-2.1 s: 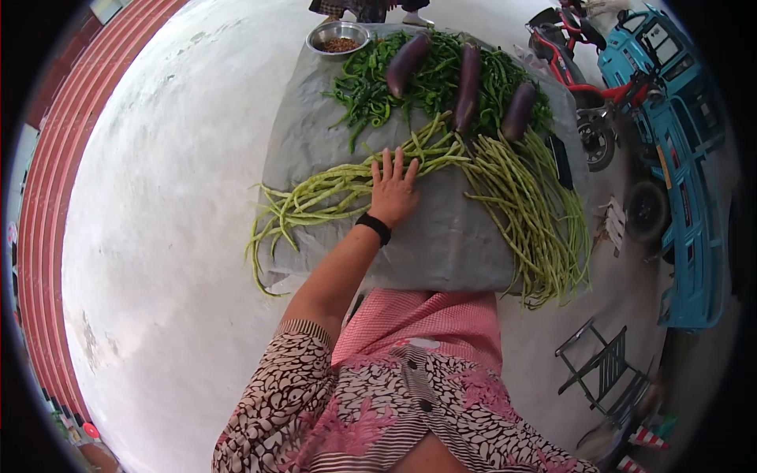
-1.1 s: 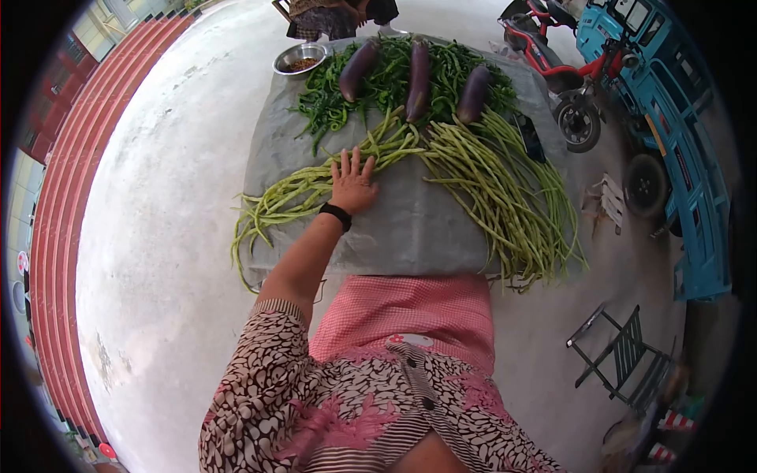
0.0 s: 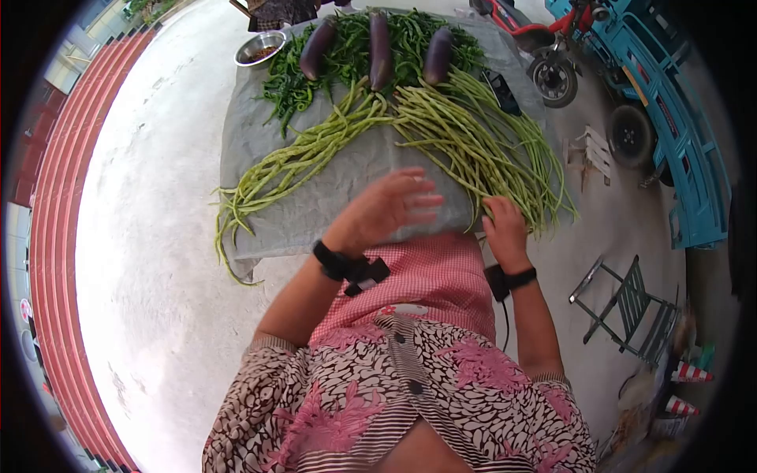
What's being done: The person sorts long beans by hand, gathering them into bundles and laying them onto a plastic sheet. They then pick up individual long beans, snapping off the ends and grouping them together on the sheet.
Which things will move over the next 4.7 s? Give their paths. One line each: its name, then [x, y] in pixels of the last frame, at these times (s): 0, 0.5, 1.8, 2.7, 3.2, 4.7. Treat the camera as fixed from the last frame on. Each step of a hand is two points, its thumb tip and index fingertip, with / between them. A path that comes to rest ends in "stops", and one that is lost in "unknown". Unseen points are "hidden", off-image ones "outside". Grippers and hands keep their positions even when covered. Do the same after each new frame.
bundle of long green beans: hidden [433, 189] [420, 283] [420, 279] [418, 258] [414, 255]
left hand: [414, 177]/[425, 173] [407, 218]/[425, 221] [393, 218]/[408, 213] [392, 213]/[411, 206] [383, 211]/[400, 207] [385, 209]/[398, 200]
right hand: [486, 219]/[487, 200] [467, 218]/[465, 210] [488, 199]/[497, 179] [443, 227]/[448, 216] [439, 272]/[440, 260] [425, 268]/[431, 259]

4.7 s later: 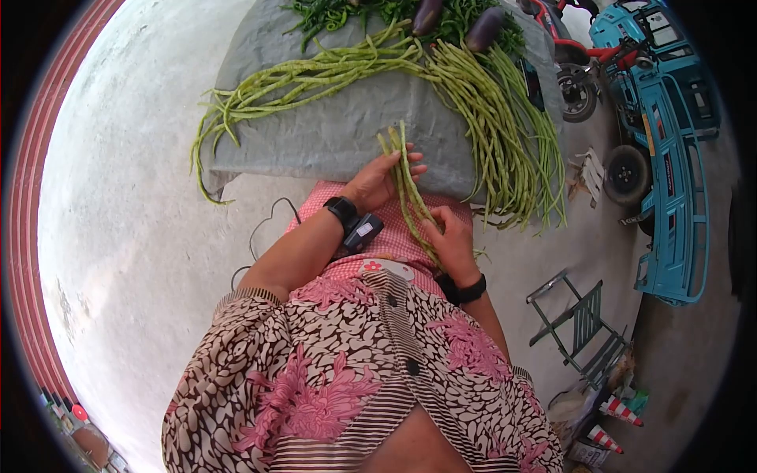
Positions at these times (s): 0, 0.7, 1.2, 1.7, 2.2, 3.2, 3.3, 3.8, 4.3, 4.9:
bundle of long green beans: [414, 207] [412, 206] [411, 209] [423, 213] [406, 215] [399, 213] [401, 216] [398, 221] [407, 209] [408, 209]
left hand: [397, 150]/[411, 146] [394, 147]/[408, 145] [391, 147]/[406, 150] [373, 136]/[384, 144] [372, 135]/[387, 135] [378, 139]/[393, 138] [379, 139]/[395, 136] [387, 143]/[406, 147] [384, 140]/[403, 146] [380, 138]/[393, 140]
right hand: [423, 224]/[430, 216] [415, 230]/[422, 215] [421, 222]/[424, 216] [466, 259]/[468, 268] [489, 194]/[504, 172] [497, 119]/[509, 118] [490, 123]/[501, 121] [443, 175]/[457, 162] [421, 242]/[429, 219] [434, 245]/[442, 229]

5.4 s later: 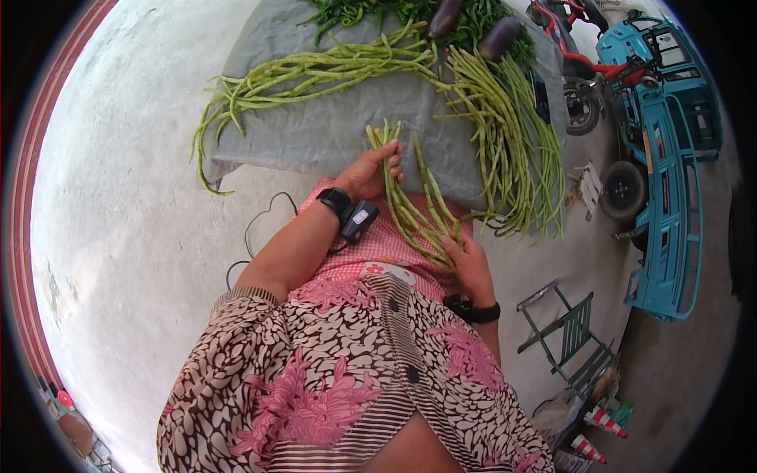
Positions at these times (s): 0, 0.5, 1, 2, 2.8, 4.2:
bundle of long green beans: [414, 220] [408, 227] [410, 221] [400, 213] stops
right hand: [447, 237]/[444, 237] [449, 227]/[447, 221] [429, 245]/[428, 237] [396, 190]/[392, 179] [398, 136]/[401, 129] [390, 131]/[401, 119]

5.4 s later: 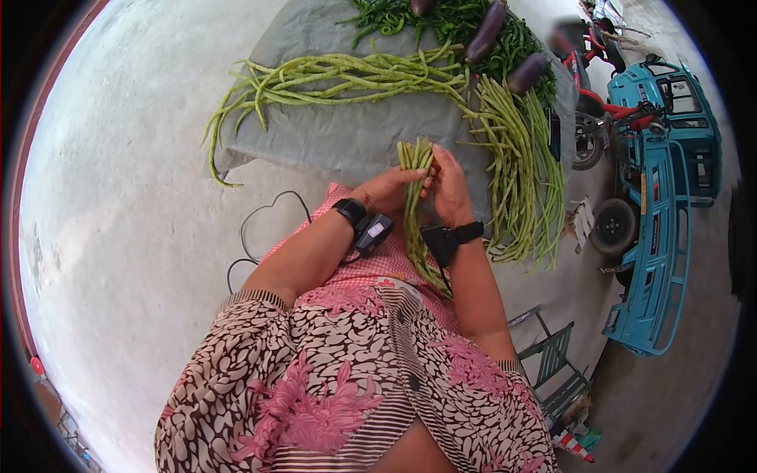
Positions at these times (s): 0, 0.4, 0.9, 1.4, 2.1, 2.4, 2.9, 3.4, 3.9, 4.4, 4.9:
bundle of long green beans: [413, 227] [412, 227] [408, 229] [410, 232] [410, 229] [419, 215] [446, 222] [438, 240] [426, 241] [421, 248] [431, 245]
left hand: [424, 171]/[434, 172] [422, 170]/[430, 176] [423, 176]/[431, 182] [421, 176]/[428, 181] [423, 181]/[433, 183] [408, 159]/[419, 158] [423, 158]/[428, 164] [416, 163]/[421, 167] [415, 168]/[424, 168] [426, 178]/[437, 176] [418, 172]/[431, 170]
right hand: [438, 148]/[427, 150] [426, 150]/[425, 144] [419, 153]/[427, 142] [420, 157]/[423, 145] [426, 153]/[428, 146] [410, 195]/[429, 165] [455, 263]/[462, 251] [483, 262]/[493, 256] [506, 196]/[503, 194] [526, 220]/[511, 194] [456, 273]/[445, 253]

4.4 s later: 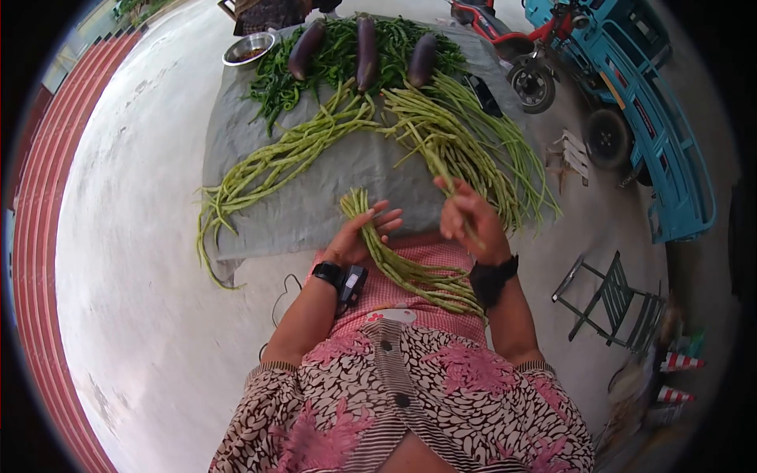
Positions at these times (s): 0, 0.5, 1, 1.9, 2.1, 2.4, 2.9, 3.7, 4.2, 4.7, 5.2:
bundle of long green beans: [402, 271] [405, 264] [400, 260] [401, 262] [403, 263] [404, 266] [399, 272] [396, 263] [395, 256] [409, 258] [409, 276]
left hand: [371, 210]/[386, 202] [364, 209]/[377, 200] [360, 206]/[368, 194] [359, 205]/[369, 198] [360, 206]/[369, 199] [362, 206]/[370, 202] [372, 212]/[388, 208] [360, 207]/[372, 196] [359, 206]/[367, 202] [390, 207]/[397, 203] [411, 275]/[427, 258]
right hand: [462, 196]/[437, 182] [435, 278]/[419, 265] [457, 298]/[443, 290] [442, 201]/[452, 189] [438, 193]/[448, 186] [450, 185]/[457, 177] [404, 229]/[409, 219] [421, 279]/[425, 267] [431, 288]/[435, 276] [450, 255]/[466, 222] [419, 288]/[384, 253]

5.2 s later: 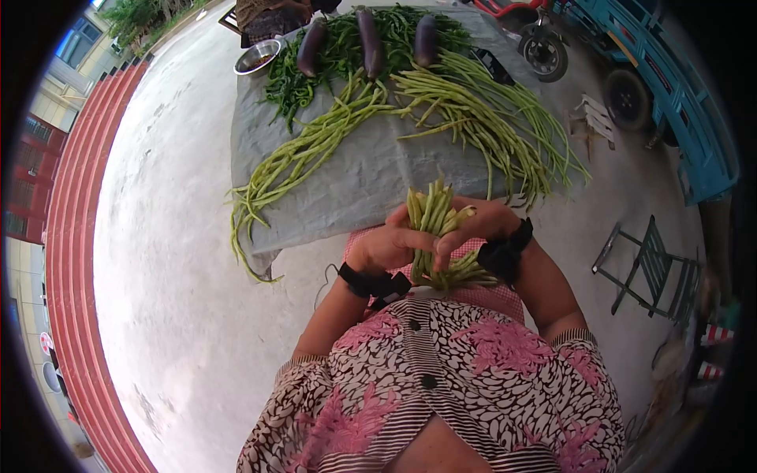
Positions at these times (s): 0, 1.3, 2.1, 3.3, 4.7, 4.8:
bundle of long green beans: [433, 246] [585, 179] [418, 239] [425, 230] [344, 182] [316, 173]
left hand: [436, 245]/[451, 227] [481, 273]/[496, 254] [291, 258]/[289, 228] [503, 224]/[506, 203] [257, 231]/[265, 205] [230, 197]/[235, 174]

